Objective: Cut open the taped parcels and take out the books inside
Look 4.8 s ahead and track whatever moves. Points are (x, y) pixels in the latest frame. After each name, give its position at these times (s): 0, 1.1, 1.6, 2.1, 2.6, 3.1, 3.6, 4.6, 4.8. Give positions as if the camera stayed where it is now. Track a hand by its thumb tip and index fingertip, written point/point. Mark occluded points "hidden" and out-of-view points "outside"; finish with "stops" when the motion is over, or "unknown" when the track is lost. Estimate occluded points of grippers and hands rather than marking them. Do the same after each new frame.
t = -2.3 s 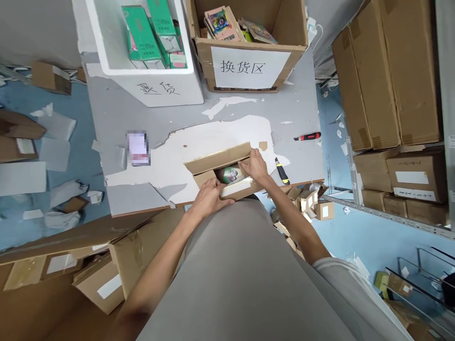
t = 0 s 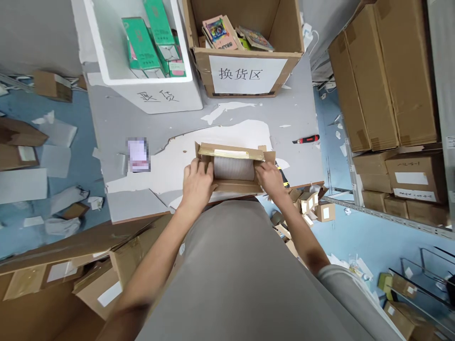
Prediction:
yellow and green children's book: (237, 164) (237, 164) (239, 167) (242, 170) (242, 154) (206, 144) (187, 148) (170, 157) (175, 164)
left hand: (218, 181)/(214, 159) (232, 178)/(228, 184) unknown
right hand: (260, 170)/(254, 167) (244, 179)/(244, 151) (244, 179)/(244, 148) (245, 179)/(244, 149) (248, 155)/(252, 132) (216, 162)/(211, 152) (203, 166)/(203, 153) (172, 174)/(181, 161) (181, 175)/(191, 163)

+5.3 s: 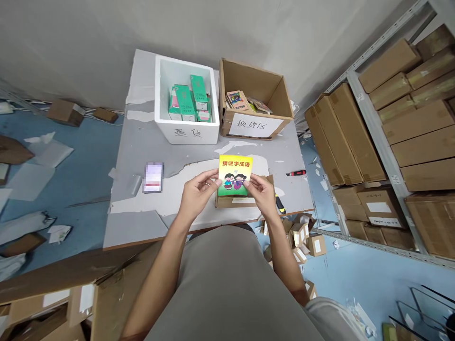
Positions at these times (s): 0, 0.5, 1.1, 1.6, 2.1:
yellow and green children's book: (235, 175) (258, 176) (276, 173) stops
left hand: (223, 180)/(220, 172) (241, 177)/(239, 179) (269, 173)/(259, 171) (273, 168)/(266, 168) (283, 192)/(288, 186)
right hand: (244, 182)/(242, 175) (270, 173)/(264, 173) (287, 175)/(280, 173) (297, 173)/(281, 178) (274, 178)/(261, 177)

